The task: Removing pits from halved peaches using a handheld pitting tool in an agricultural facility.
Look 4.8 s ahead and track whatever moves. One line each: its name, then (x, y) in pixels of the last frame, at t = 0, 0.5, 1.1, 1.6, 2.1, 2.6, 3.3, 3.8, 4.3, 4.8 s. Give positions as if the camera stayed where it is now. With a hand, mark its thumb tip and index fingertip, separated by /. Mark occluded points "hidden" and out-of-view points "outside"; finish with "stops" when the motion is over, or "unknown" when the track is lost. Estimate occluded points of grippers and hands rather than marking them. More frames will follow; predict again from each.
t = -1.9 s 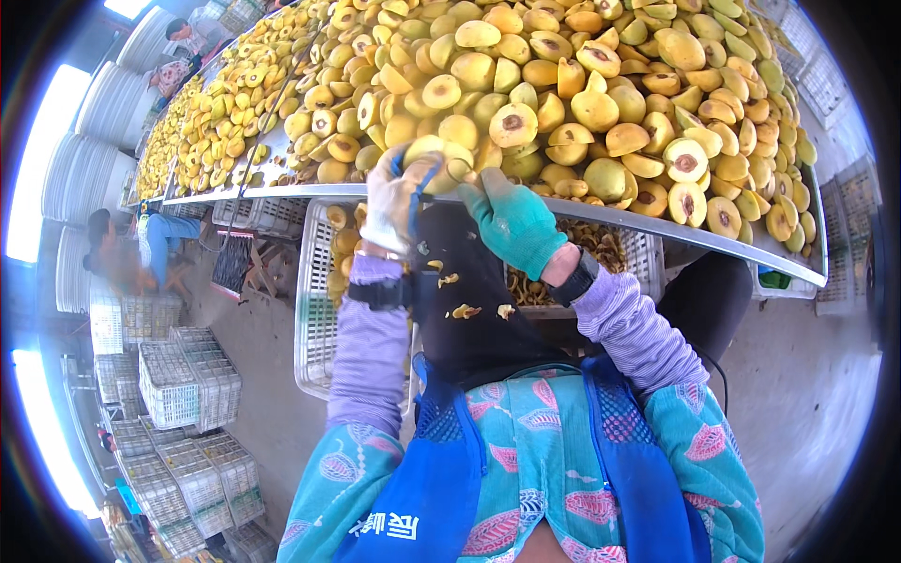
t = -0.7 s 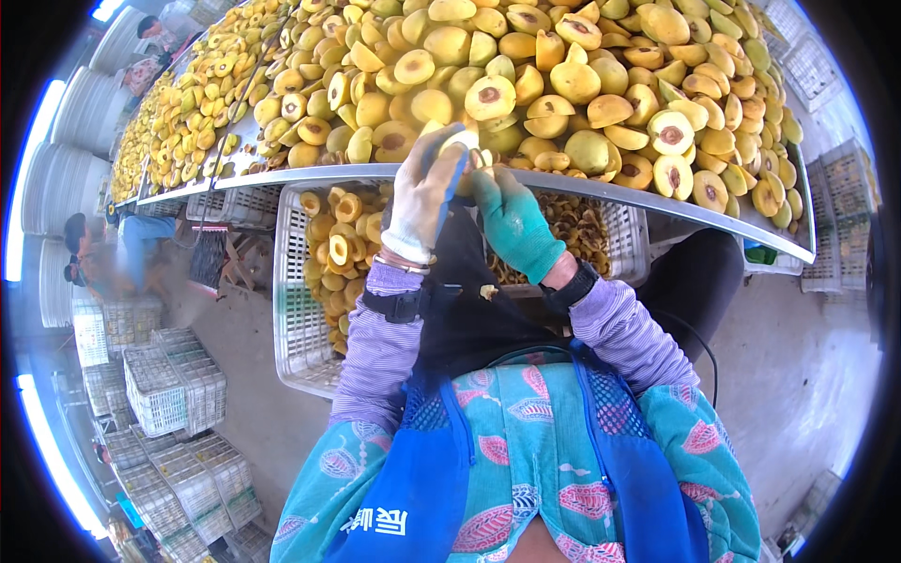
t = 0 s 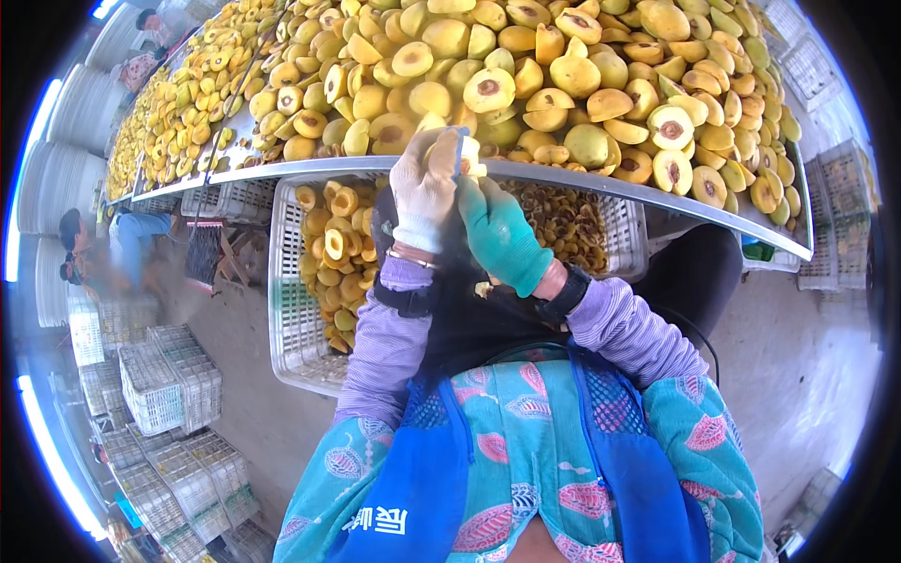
wooden-handled pitting tool: (513, 205) (537, 239) (509, 253) (483, 266) (479, 239) hidden hidden (487, 272) hidden hidden
yellow peach half: (358, 137) (358, 137) (445, 150) (466, 171) hidden hidden hidden hidden hidden hidden
yellow peach half: (391, 134) (391, 134) (391, 134) (391, 134) (387, 128) (458, 140) (484, 155) (491, 173) (494, 185) (501, 184)
left hand: (449, 135)/(456, 133) (368, 152)/(352, 143) (439, 156)/(431, 124) (441, 148)/(452, 142) (390, 138)/(370, 131) (438, 125)/(448, 114) (465, 147)/(473, 133) (474, 138)/(478, 143) (494, 159)/(486, 158) (476, 153)/(483, 149)
right hand: (459, 183)/(463, 194) (527, 194)/(508, 222) (450, 175)/(470, 182) (458, 190)/(447, 219) (472, 197)/(457, 222) (461, 171)/(478, 180) (483, 188)/(466, 194) (467, 217)/(462, 215) (476, 216)/(472, 208) (484, 213)/(483, 215)

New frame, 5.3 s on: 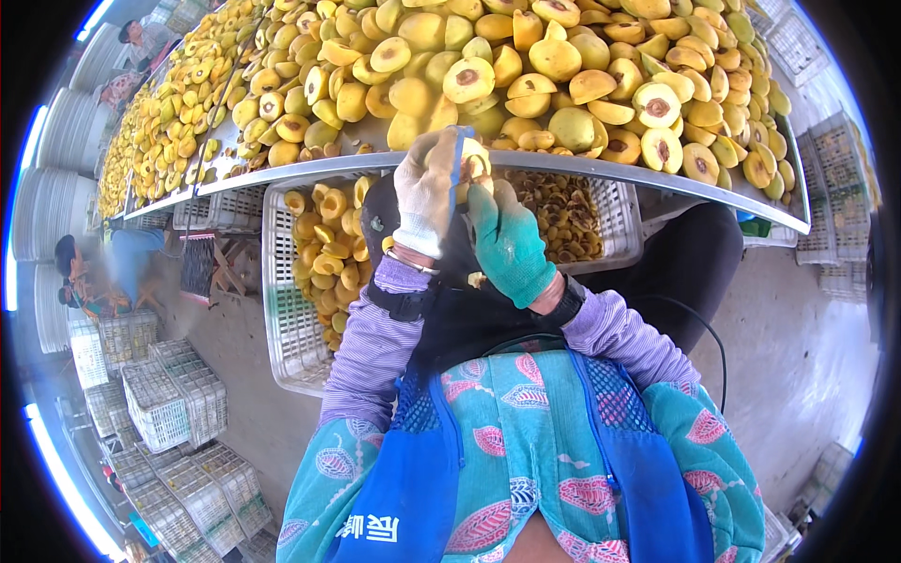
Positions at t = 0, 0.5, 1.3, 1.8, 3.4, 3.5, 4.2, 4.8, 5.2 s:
wooden-handled pitting tool: hidden hidden (486, 243) (457, 135) (451, 159) (451, 162) (481, 228) (473, 238) (485, 236)
yellow peach half: (404, 131) (404, 131) (420, 124) (430, 120) hidden hidden hidden hidden hidden
yellow peach half: (410, 94) (410, 94) hidden hidden (426, 152) (428, 152) (466, 154) (465, 173) (474, 168)
left hand: (452, 139)/(458, 132) (460, 130)/(465, 124) (405, 119)/(400, 83) (411, 104)/(426, 87) (407, 123)/(419, 117) (410, 123)/(421, 118) (448, 135)/(461, 133) (455, 152)/(470, 149) (468, 143)/(481, 150)
right hand: (471, 204)/(481, 204) (461, 188)/(460, 193) (482, 211)/(479, 233) (447, 153)/(464, 160) (440, 170)/(453, 178) (441, 174)/(455, 183) (469, 167)/(461, 211) (462, 185)/(448, 220) (471, 180)/(460, 220)

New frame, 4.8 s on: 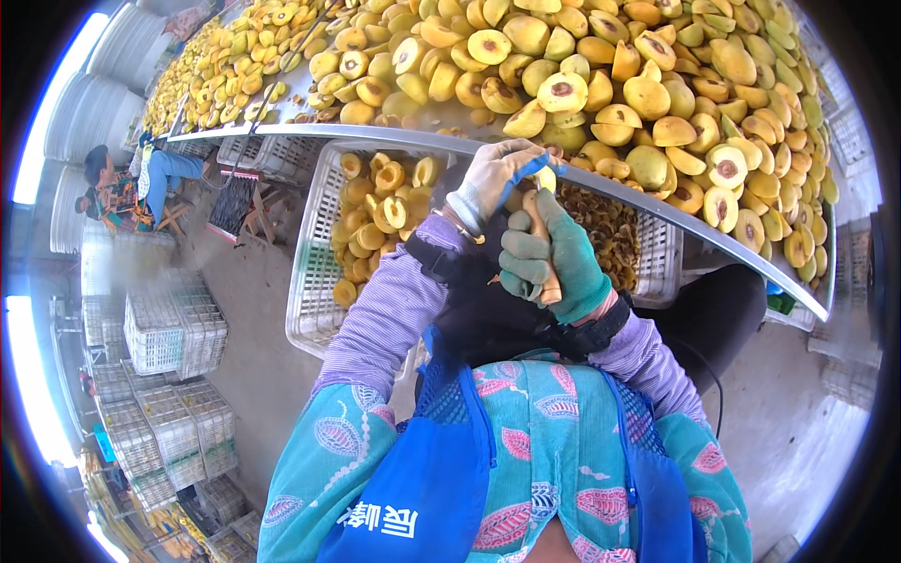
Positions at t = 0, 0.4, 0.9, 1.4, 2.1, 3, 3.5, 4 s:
wooden-handled pitting tool: (541, 242) (550, 243) (589, 243) (599, 216) hidden (570, 261) (590, 186) (558, 170)
yellow peach half: (543, 179) (552, 176) (446, 195) hidden hidden hidden hidden hidden
yellow peach half: (562, 93) (562, 93) (562, 93) (570, 114) (573, 178) hidden hidden hidden
yellow peach half: (525, 121) (525, 121) (525, 121) (525, 121) (525, 121) (525, 121) (553, 137) (545, 150)
left hand: (542, 156)/(554, 157) (554, 151)/(562, 161) (462, 192)/(464, 158) (582, 128)/(571, 98) (561, 141)/(573, 144) (516, 128)/(474, 123) (546, 166)/(558, 116) (539, 135)/(546, 120)
right hand: (542, 189)/(523, 219) (549, 187)/(530, 222) (599, 203)/(585, 238) (596, 215)/(585, 223) (559, 206)/(559, 216) (579, 230)/(558, 249) (575, 127)/(565, 155) (553, 182)/(566, 178)

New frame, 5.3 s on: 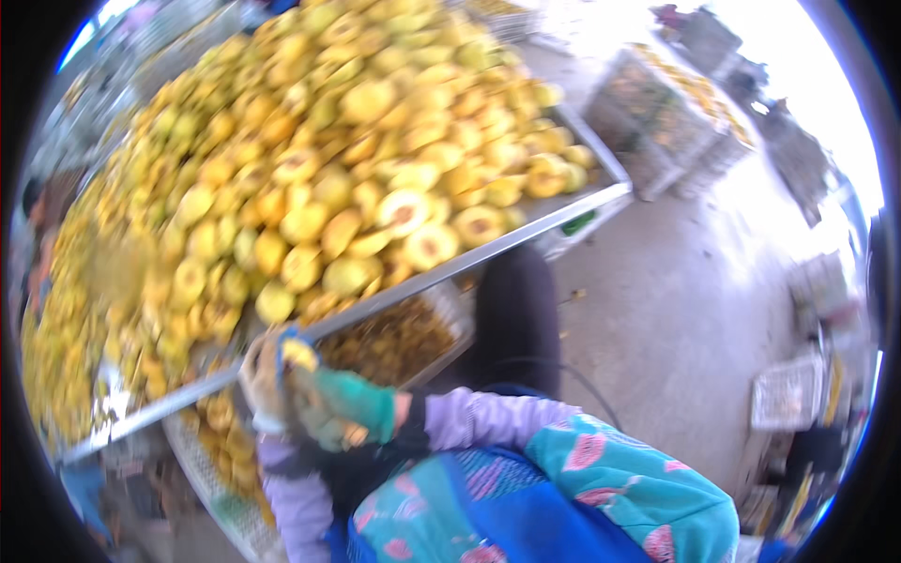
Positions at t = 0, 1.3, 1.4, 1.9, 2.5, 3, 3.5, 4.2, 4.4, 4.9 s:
wooden-handled pitting tool: (335, 415) (328, 392) (367, 372) (269, 327) (333, 402) (332, 399) (348, 379) (283, 333) (291, 339) (331, 402)
yellow peach half: (298, 355) (276, 350) hidden hidden hidden hidden hidden hidden hidden hidden
yellow peach half: (206, 318) (206, 318) (206, 318) (237, 333) (256, 349) (287, 355) (232, 414) hidden hidden hidden
yellow peach half: hidden hidden hidden hidden hidden hidden hidden (265, 328) (273, 322) (309, 348)
left hand: (287, 354)/(284, 334) (271, 343)/(277, 329) (217, 369)/(202, 371) (244, 324)/(230, 301) (253, 320)/(256, 305) (280, 318)/(293, 313) (225, 378)/(207, 366) (254, 326)/(251, 305) (254, 314)/(261, 308) (297, 324)/(309, 325)
right hand: (304, 369)/(308, 406) (318, 347)/(318, 393) (350, 339)/(347, 369) (270, 341)/(286, 335) (285, 356)/(291, 382) (298, 358)/(309, 390) (326, 342)/(328, 375) (280, 347)/(294, 343) (288, 366)/(290, 358) (298, 360)/(309, 395)

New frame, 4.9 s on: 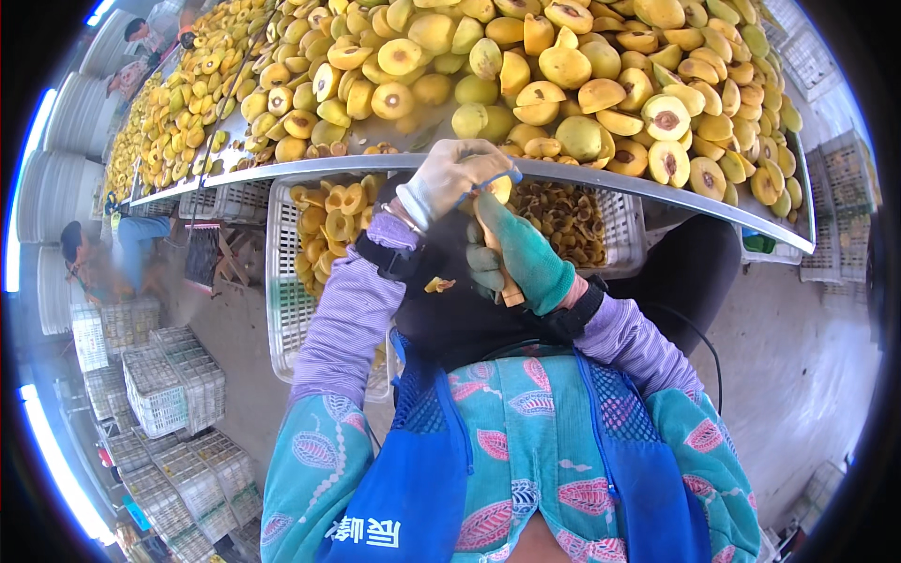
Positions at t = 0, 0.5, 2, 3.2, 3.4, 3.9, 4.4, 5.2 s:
wooden-handled pitting tool: (496, 251) (480, 253) hidden (504, 248) (493, 248) (462, 156) (477, 251) (497, 232)
yellow peach half: (496, 187) (438, 180) hidden hidden hidden hidden hidden hidden
yellow peach half: (393, 100) (393, 100) (467, 165) (371, 218) hidden hidden hidden hidden
yellow peach half: hidden hidden (408, 118) (408, 118) (417, 125) (442, 145) (466, 174) hidden
left hand: (499, 157)/(506, 165) (421, 154)/(451, 155) (451, 144)/(455, 131) (373, 170)/(378, 166) (411, 126)/(390, 103) (444, 130)/(451, 113) (452, 146)/(464, 148) (426, 107)/(429, 76)
right hand: (487, 191)/(476, 232) (487, 196)/(478, 241) (462, 188)/(458, 200) (498, 202)/(487, 239) (491, 203)/(482, 236) (452, 166)/(464, 175) (461, 197)/(447, 230) (495, 192)/(483, 221)

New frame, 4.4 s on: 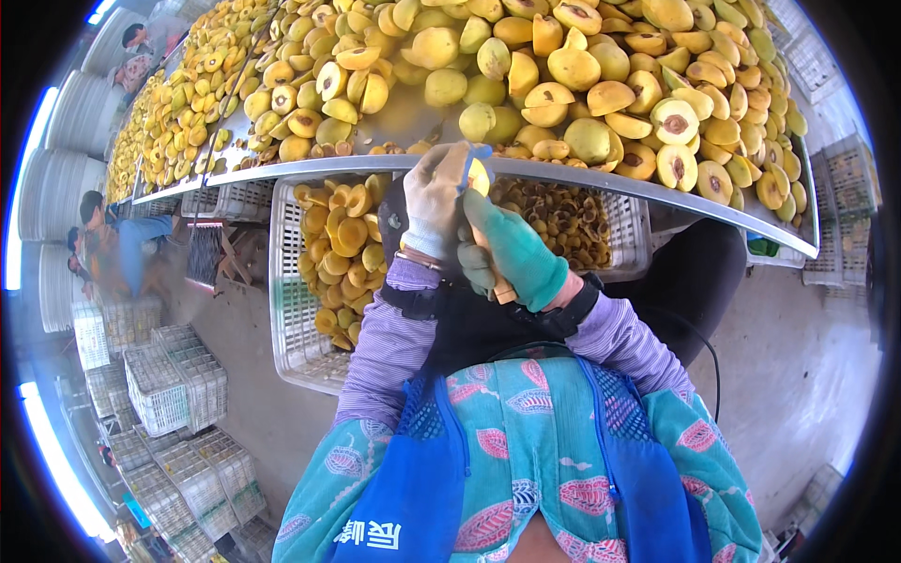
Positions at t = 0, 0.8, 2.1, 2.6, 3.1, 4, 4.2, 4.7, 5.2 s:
wooden-handled pitting tool: (487, 253) (507, 235) (486, 242) (510, 234) (499, 120) (488, 257) (532, 251) (514, 189) (493, 163)
yellow peach half: (445, 87) hidden (465, 162) hidden hidden hidden hidden hidden hidden
yellow peach half: (434, 48) (434, 48) (434, 48) (434, 48) (447, 95) (421, 190) hidden hidden hidden
yellow peach half: hidden hidden (447, 90) (447, 90) (447, 90) (447, 90) (447, 90) (460, 116) (475, 150)
left hand: (463, 147)/(474, 149) (435, 107)/(438, 76) (441, 145)/(455, 140) (357, 151)/(344, 134) (401, 62)/(452, 63) (413, 174)/(412, 156) (365, 158)/(351, 145) (441, 130)/(432, 98) (464, 144)/(459, 119)
right hand: (471, 199)/(457, 232) (505, 195)/(493, 223) (466, 178)/(454, 219) (503, 192)/(492, 228) (499, 120)/(492, 145) (495, 199)/(487, 247) (522, 210)/(513, 236) (506, 159)/(495, 185) (485, 174)/(498, 178)

